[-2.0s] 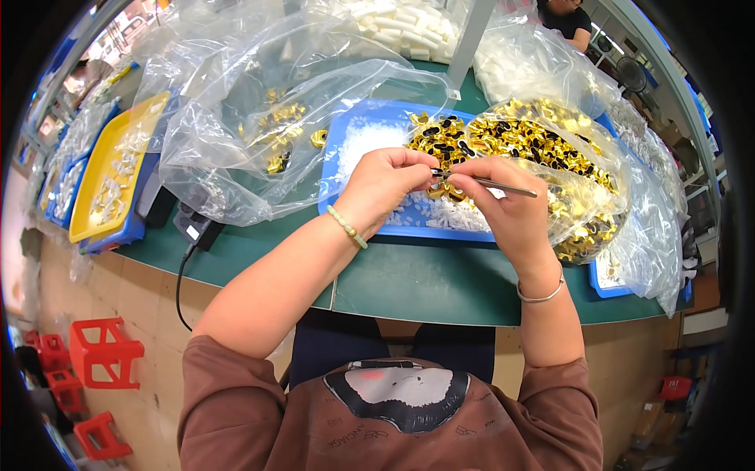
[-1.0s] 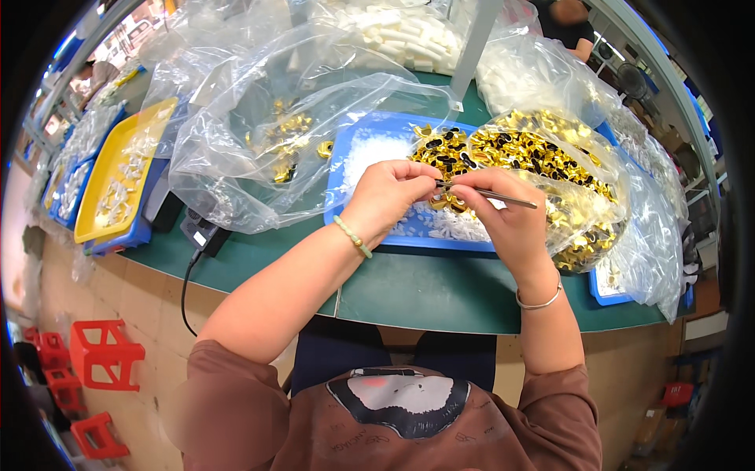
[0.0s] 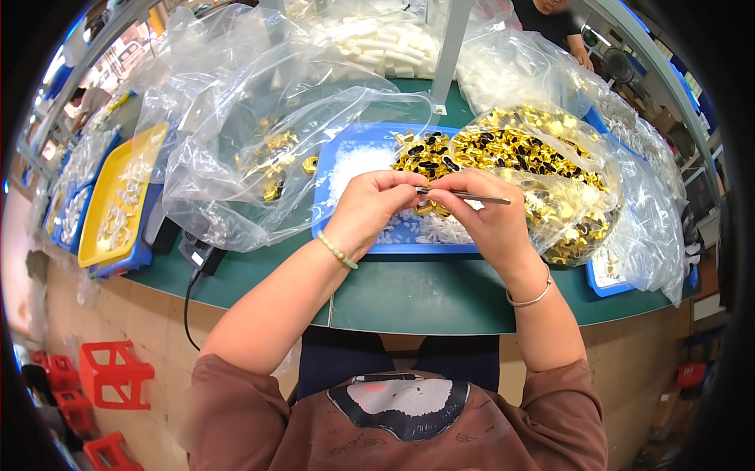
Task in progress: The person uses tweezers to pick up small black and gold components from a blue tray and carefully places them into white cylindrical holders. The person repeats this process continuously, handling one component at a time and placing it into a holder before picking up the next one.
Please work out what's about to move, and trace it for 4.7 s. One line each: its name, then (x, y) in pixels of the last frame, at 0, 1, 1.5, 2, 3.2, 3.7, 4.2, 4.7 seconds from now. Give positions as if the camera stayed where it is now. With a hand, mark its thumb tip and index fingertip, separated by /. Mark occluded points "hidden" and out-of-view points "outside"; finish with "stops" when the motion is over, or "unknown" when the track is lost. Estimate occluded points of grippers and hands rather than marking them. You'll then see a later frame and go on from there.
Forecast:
metal tweezers: (467, 195) (463, 202) (466, 198) (465, 199) (474, 200) (466, 191) (517, 187) (506, 179)
left hand: (414, 186)/(423, 182) (412, 189)/(421, 182) (413, 188)/(422, 181) (414, 187)/(423, 182) (416, 191)/(424, 183) (415, 188)/(423, 177) (401, 195)/(410, 185) (382, 205)/(385, 187)
right hand: (436, 198)/(439, 186) (433, 200)/(436, 189) (432, 196)/(437, 185) (432, 197)/(438, 186) (439, 195)/(446, 187) (437, 188)/(443, 180) (485, 169)/(491, 164) (475, 164)/(481, 159)

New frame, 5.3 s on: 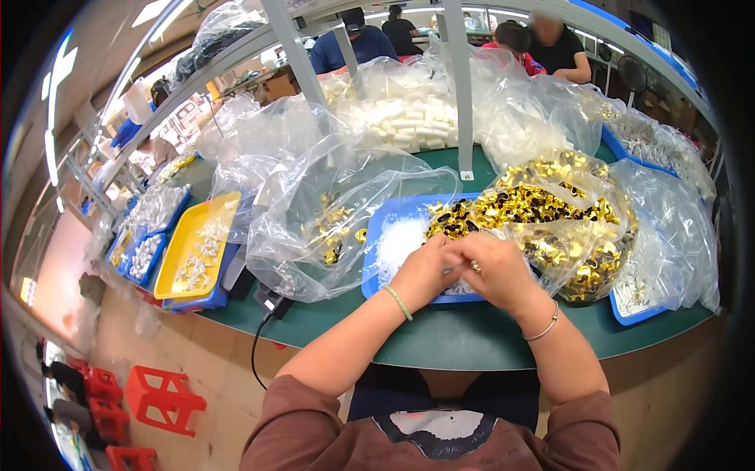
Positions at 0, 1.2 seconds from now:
metal tweezers: (472, 265) (443, 278)
left hand: (462, 273)/(460, 258) (438, 216)/(441, 203)
right hand: (454, 262)/(456, 250) (449, 284)/(450, 276)

